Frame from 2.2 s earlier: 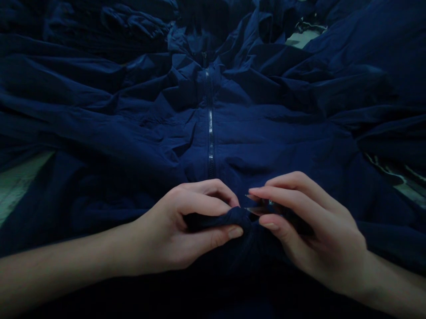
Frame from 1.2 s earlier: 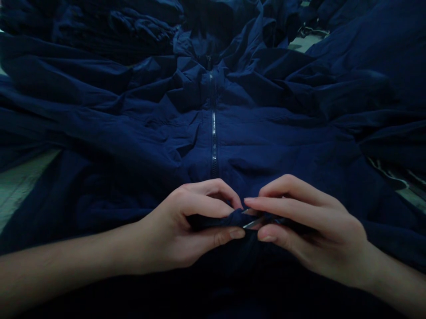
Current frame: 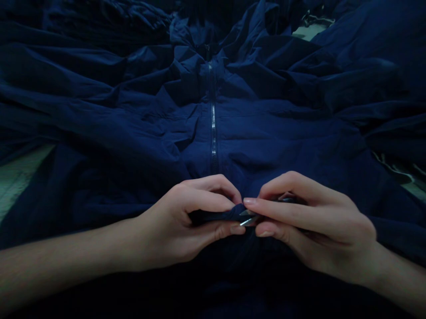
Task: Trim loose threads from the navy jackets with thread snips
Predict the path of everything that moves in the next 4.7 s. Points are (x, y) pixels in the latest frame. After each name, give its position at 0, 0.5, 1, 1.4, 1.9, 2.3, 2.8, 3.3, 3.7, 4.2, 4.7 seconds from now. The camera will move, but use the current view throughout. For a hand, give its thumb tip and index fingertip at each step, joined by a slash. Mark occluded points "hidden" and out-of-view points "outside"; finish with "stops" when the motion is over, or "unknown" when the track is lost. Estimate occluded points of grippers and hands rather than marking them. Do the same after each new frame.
metal thread snips: (270, 213) (288, 202) (269, 213) (269, 214) (287, 202) (277, 209) (292, 213) (290, 204) (289, 212) (289, 248) (285, 244)
left hand: (241, 228)/(250, 237) (242, 229)/(244, 239) (239, 227)/(249, 235) (240, 226)/(249, 233) (234, 222)/(243, 235) (232, 216)/(241, 232) (248, 230)/(246, 233) (244, 227)/(235, 234) (236, 206)/(249, 204) (229, 210)/(224, 235) (247, 252)/(244, 234)
right hand: (262, 223)/(242, 209) (273, 209)/(255, 195) (264, 220)/(245, 204) (265, 218)/(247, 206) (264, 224)/(258, 192) (258, 225)/(270, 212) (260, 231)/(291, 209) (258, 211)/(287, 204) (270, 217)/(284, 214) (284, 283)/(264, 239) (266, 239)/(253, 234)

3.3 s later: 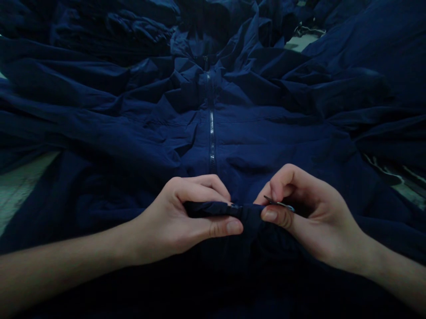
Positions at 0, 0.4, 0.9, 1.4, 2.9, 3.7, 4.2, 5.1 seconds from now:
metal thread snips: (283, 205) (283, 213) (281, 246) (279, 243) (262, 231) (263, 231) (271, 224) (272, 202)
left hand: (241, 228)/(233, 235) (234, 208)/(245, 206) (227, 213)/(222, 236) (244, 251)/(241, 234) (240, 245)/(228, 256) (239, 241)/(228, 255) (235, 225)/(225, 248) (241, 213)/(210, 249)
right hand: (253, 212)/(280, 206) (266, 218)/(278, 214) (277, 278)/(259, 238) (262, 240)/(249, 234) (262, 237)/(238, 232) (262, 235)/(239, 234) (257, 243)/(246, 204) (253, 211)/(254, 196)

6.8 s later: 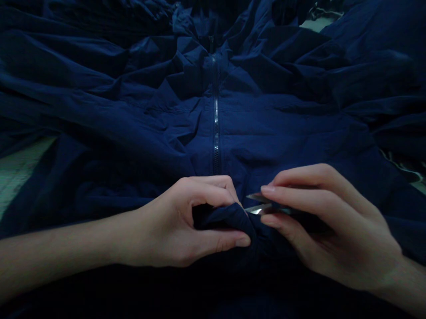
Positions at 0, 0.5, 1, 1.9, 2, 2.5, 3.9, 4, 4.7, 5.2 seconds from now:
metal thread snips: (274, 206) (275, 210) (274, 207) (278, 207) (282, 208) (275, 218) (274, 209) (287, 197) (298, 218) (293, 227)
left hand: (245, 240)/(240, 242) (243, 237)/(241, 238) (244, 237)/(242, 238) (245, 235)/(243, 239) (245, 235)/(246, 237) (248, 235)/(249, 232) (246, 227)/(243, 227) (247, 229)/(242, 228) (245, 234)/(239, 241) (240, 207)/(263, 225)
right hand: (269, 212)/(264, 198) (270, 214)/(259, 203) (270, 214)/(259, 207) (274, 211)/(265, 201) (276, 213)/(267, 200) (273, 227)/(261, 217) (270, 214)/(264, 208) (274, 212)/(275, 196) (254, 237)/(248, 206) (258, 240)/(252, 210)

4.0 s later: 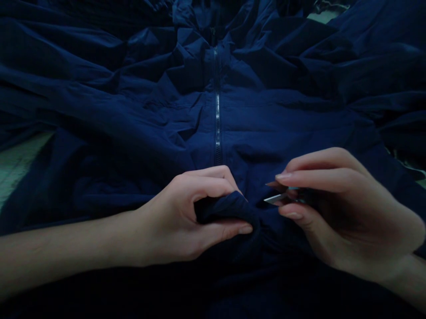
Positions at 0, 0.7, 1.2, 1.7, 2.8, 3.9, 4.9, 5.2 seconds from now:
metal thread snips: (292, 194) (303, 215) (298, 224) (290, 197) (273, 206) (274, 208) (271, 219) (271, 218)
left hand: (249, 226)/(244, 225) (248, 232)/(241, 238) (243, 203)/(267, 222) (247, 225)/(248, 221) (248, 229)/(234, 232) (248, 230)/(238, 231) (250, 251)/(242, 241) (250, 254)/(244, 247)
right hand: (278, 209)/(279, 192) (257, 234)/(251, 202) (261, 238)/(256, 207) (281, 212)/(268, 189) (264, 212)/(256, 201) (269, 214)/(257, 202) (264, 220)/(256, 216) (263, 220)/(257, 218)

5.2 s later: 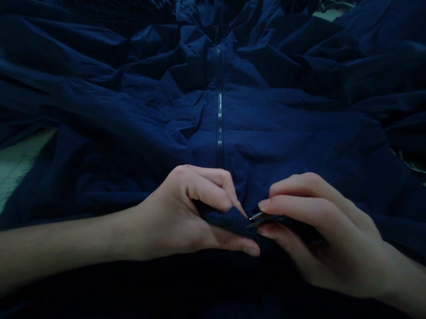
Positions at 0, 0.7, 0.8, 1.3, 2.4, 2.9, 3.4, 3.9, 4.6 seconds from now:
metal thread snips: (273, 218) (280, 213) (297, 215) (298, 231) (367, 242) (397, 316) outside (410, 307) (387, 209)
navy zip-up jacket: (220, 144) (220, 143) (221, 144) (220, 145) (218, 146) (220, 145) (224, 153) (222, 149) (219, 146)
left hand: (252, 254)/(245, 247) (253, 253)/(246, 243) (256, 247)/(245, 236) (246, 232)/(255, 229) (248, 212)/(249, 209) (249, 205)/(253, 201) (249, 208)/(256, 191) (244, 206)/(258, 191) (244, 237)/(239, 210)
right hand: (265, 220)/(259, 217) (270, 217)/(261, 205) (271, 226)/(271, 197) (274, 220)/(266, 228) (343, 260)/(341, 280) unknown

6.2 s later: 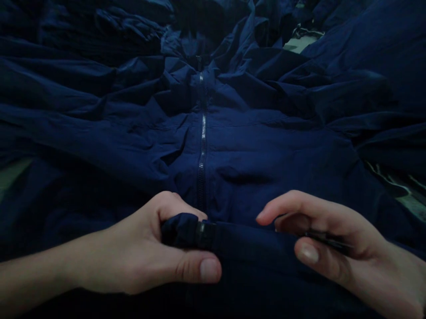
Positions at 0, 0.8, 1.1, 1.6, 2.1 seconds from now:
metal thread snips: (326, 239) (333, 228) (357, 284) outside hidden
navy zip-up jacket: (202, 167) (197, 172) (196, 173) (197, 174) (200, 170)
left hand: (216, 276)/(174, 280) (209, 249)/(207, 241) (194, 268)/(198, 313) (216, 302)/(196, 306) (234, 269)/(233, 239)
right hand: (283, 246)/(252, 228) (278, 241)/(266, 233) (289, 275)/(272, 295) (295, 297)/(290, 312) (290, 295)/outside

